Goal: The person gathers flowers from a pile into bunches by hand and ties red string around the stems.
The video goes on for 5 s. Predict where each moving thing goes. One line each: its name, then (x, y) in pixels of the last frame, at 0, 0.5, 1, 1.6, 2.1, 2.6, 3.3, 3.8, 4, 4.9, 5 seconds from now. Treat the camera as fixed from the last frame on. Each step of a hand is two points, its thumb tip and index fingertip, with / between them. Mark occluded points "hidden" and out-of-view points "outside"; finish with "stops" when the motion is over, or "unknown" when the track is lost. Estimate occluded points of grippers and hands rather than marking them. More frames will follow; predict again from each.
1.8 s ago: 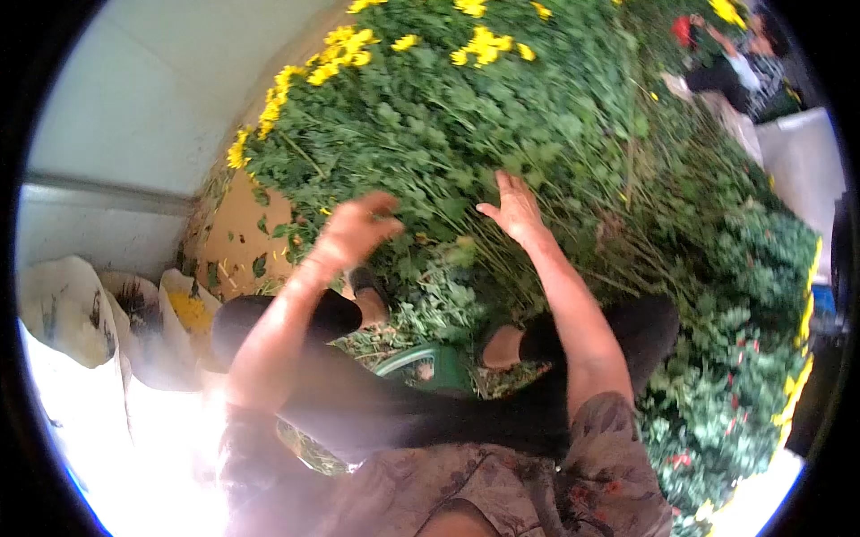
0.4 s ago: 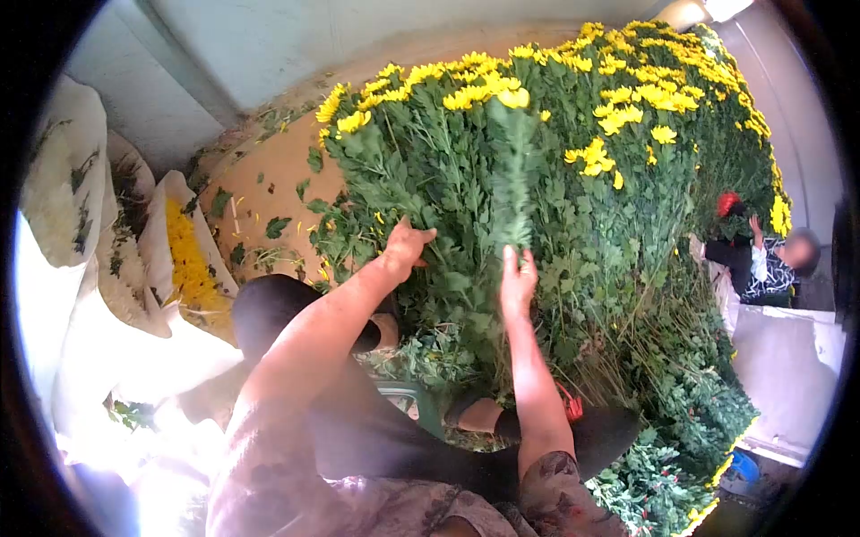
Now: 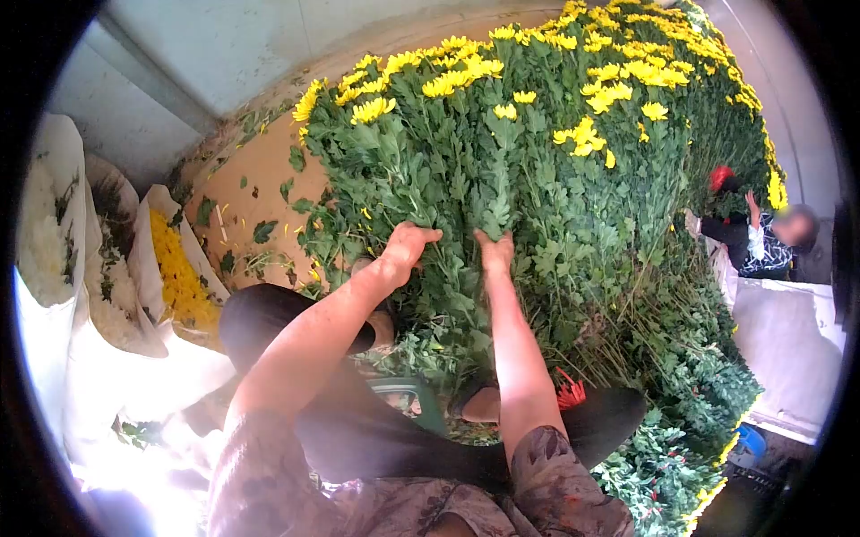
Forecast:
bunch of yellow chrysanthemums: (410, 215) (456, 199) (403, 193) (387, 191) (418, 187) (430, 189) (447, 185) (384, 199) (379, 201) (417, 172) (430, 178)
left hand: (440, 234)/(438, 233) (479, 222)/(480, 224) (422, 207)/(425, 200) (408, 192)/(416, 196) (430, 198)/(436, 197) (454, 212)/(456, 210) (438, 170)/(446, 171) (392, 185)/(384, 183) (373, 181)/(382, 182) (406, 164)/(424, 170) (428, 178)/(444, 181)
right hand: (479, 228)/(500, 225) (484, 237)/(484, 229) (442, 248)/(445, 235) (523, 215)/(524, 213) (478, 249)/(479, 237) (467, 258)/(465, 254) (483, 266)/(481, 263) (485, 226)/(484, 212) (463, 214)/(476, 204) (476, 300)/(478, 289) (475, 302)/(477, 297)

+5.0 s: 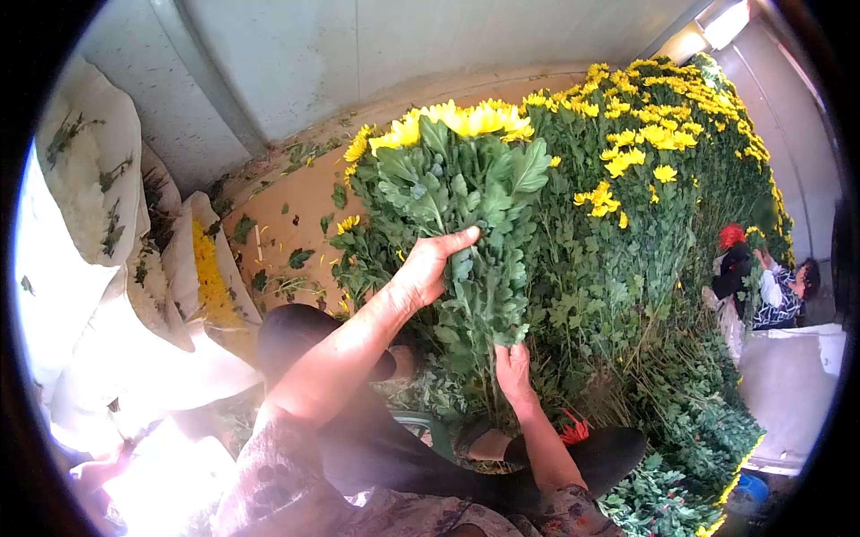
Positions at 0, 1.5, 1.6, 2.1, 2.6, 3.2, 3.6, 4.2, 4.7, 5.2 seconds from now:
bunch of yellow chrysanthemums: (470, 228) (305, 205) (327, 199) (350, 198) (372, 210) (364, 207) (378, 197) (395, 202) (398, 208) (398, 209)
left hand: (476, 227)/(485, 231) (301, 213)/(312, 191) (345, 212)/(347, 184) (359, 178)/(354, 168) (377, 181)/(373, 172) (372, 182)/(368, 173) (393, 181)/(377, 166) (408, 187)/(393, 173) stops
right hand: (497, 341)/(498, 337) (484, 271)/(486, 261) (500, 256)/(505, 245) (462, 248)/(484, 229) (632, 216)/(639, 201) (573, 266)/(577, 255) (540, 258)/(557, 242) (550, 298)/(553, 297) (508, 346)/(513, 342) (556, 299)/(559, 302)

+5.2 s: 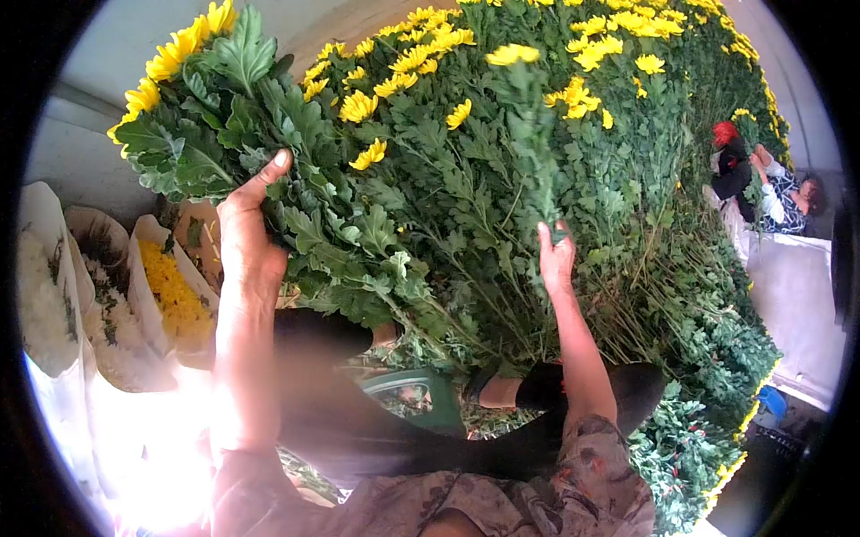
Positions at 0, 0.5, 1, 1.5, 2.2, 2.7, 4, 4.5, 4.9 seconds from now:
bunch of yellow chrysanthemums: (285, 185) (301, 180) (344, 163) (315, 146) (301, 157) (211, 233) (252, 190) (262, 178) (309, 129)
left hand: (281, 154)/(278, 142) (305, 156)/(289, 139) (321, 149)/(327, 144) (279, 146)/(309, 127) (265, 173)/(277, 166) (179, 208)/(195, 189) (228, 159)/(247, 146) (227, 159)/(241, 153) (272, 121)/(293, 113)
right hand: (540, 226)/(543, 228) (526, 228)/(543, 219) (471, 249)/(472, 240) (429, 294)/(428, 268) (419, 305)/(420, 267) (380, 306)/(388, 255) (503, 240)/(519, 223) (513, 216)/(529, 204) (552, 192)/(557, 165)

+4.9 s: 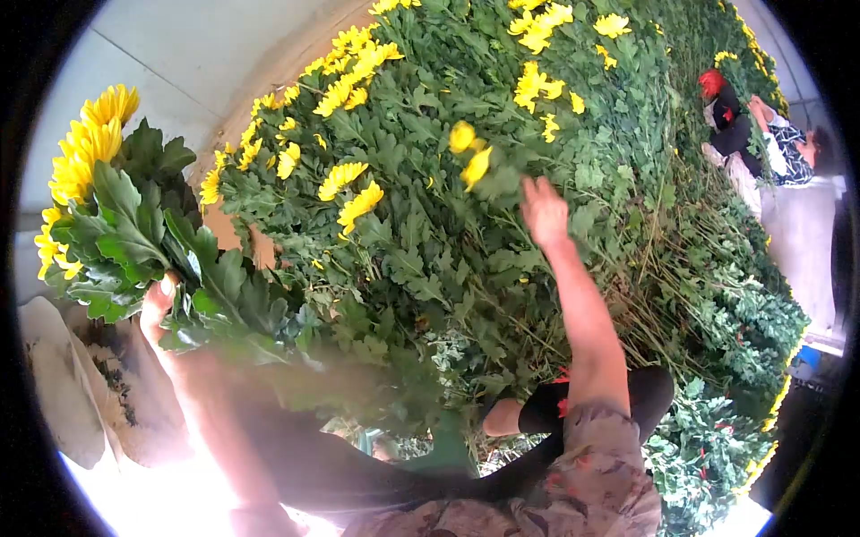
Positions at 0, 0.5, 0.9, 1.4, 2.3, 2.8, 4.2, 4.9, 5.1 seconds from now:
bunch of yellow chrysanthemums: (195, 262) (204, 278) (197, 300) (168, 356) (191, 352) (195, 365) (188, 360) (190, 368) (193, 361)
left hand: (158, 274)/(178, 249) (166, 262)/(181, 253) (181, 301)/(190, 252) (143, 326)/(155, 280) (210, 393)/(225, 343) (233, 389)/(212, 303) (136, 362)/(140, 337) stops
right hand: (527, 204)/(526, 172) (523, 209)/(532, 187) (315, 206)/(319, 198) (144, 380)/(137, 312) (141, 308)/(144, 221) (122, 377)/(125, 239) (424, 292)/(429, 260) (433, 254)/(435, 224) (434, 260)/(453, 221)

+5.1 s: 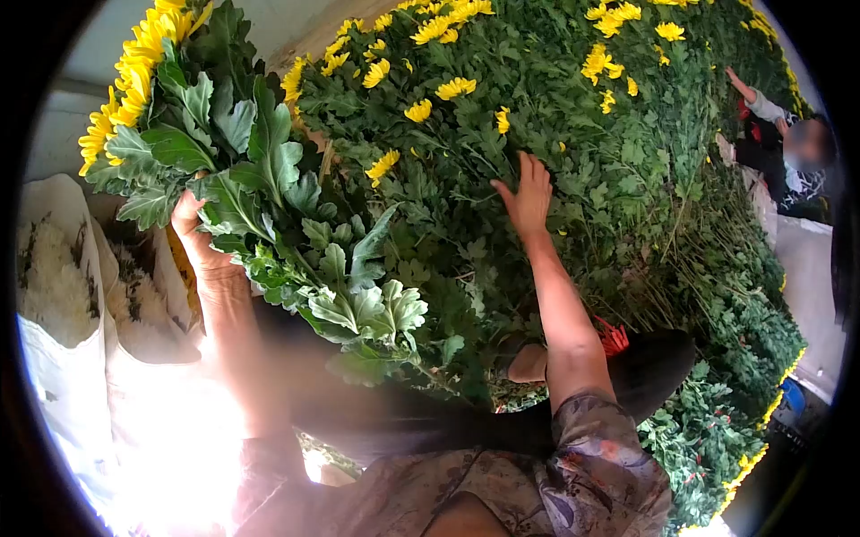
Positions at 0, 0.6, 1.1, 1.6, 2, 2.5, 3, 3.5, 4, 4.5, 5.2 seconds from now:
bunch of yellow chrysanthemums: (262, 204) (261, 209) (275, 202) (273, 194) (304, 150) (265, 134) (198, 205) hidden (553, 362) (564, 346) (589, 358)
left hand: (193, 194)/(203, 168) (185, 198)/(199, 173) (193, 193)/(205, 169) (196, 174)/(207, 153) (256, 143)/(265, 136) (232, 125)/(234, 111) (178, 243)/(193, 155) unknown
right hand: (497, 184)/(522, 151) (528, 227)/(535, 181) (560, 229)/(557, 191) (577, 219)/(568, 188) (594, 193)/(605, 158) (403, 221)/(367, 135) (364, 336)/(312, 272) unknown

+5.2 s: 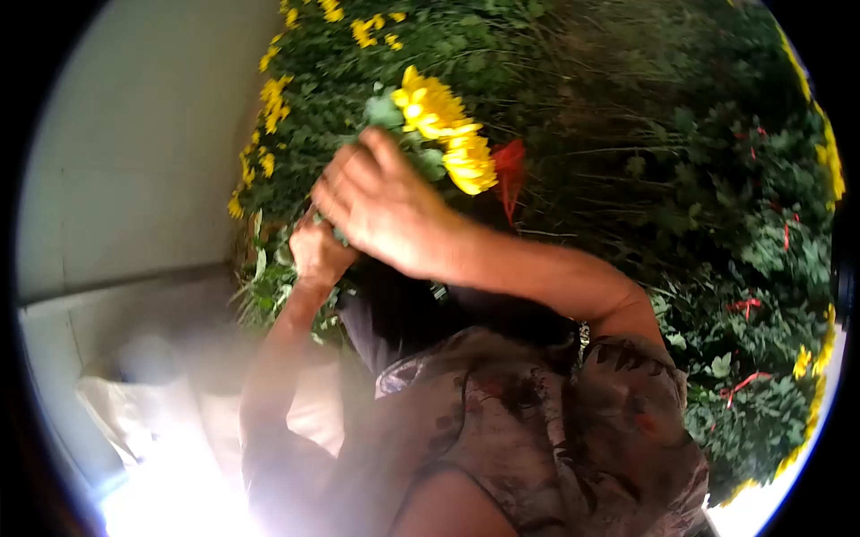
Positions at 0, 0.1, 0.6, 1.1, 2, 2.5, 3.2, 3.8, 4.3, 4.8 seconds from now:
bunch of yellow chrysanthemums: (370, 188) (369, 192) (278, 131) (283, 172) (290, 186) (269, 195) (303, 207) (341, 251) (348, 243) (332, 262)
red string: hidden hidden hidden (522, 128) (557, 134) (612, 89) (322, 257) (348, 204) (308, 170) (339, 187)
left hand: (354, 237)/(330, 204) (343, 230)/(326, 212) (291, 193)/(289, 138) (294, 233)/(306, 198) (294, 248)/(302, 206) (282, 257)/(290, 228) (308, 256)/(320, 221) (376, 205)/(367, 206) (381, 215)/(379, 215) (344, 236)/(337, 227)
right hand: (355, 213)/(336, 181) (359, 302)/(343, 289) (497, 153)/(502, 162) (537, 120)/(536, 117) (611, 103)/(595, 98) (733, 80)/(726, 73) (355, 254)/(368, 275) (321, 154)/(330, 176) (316, 201)/(323, 191) (344, 210)/(349, 217)

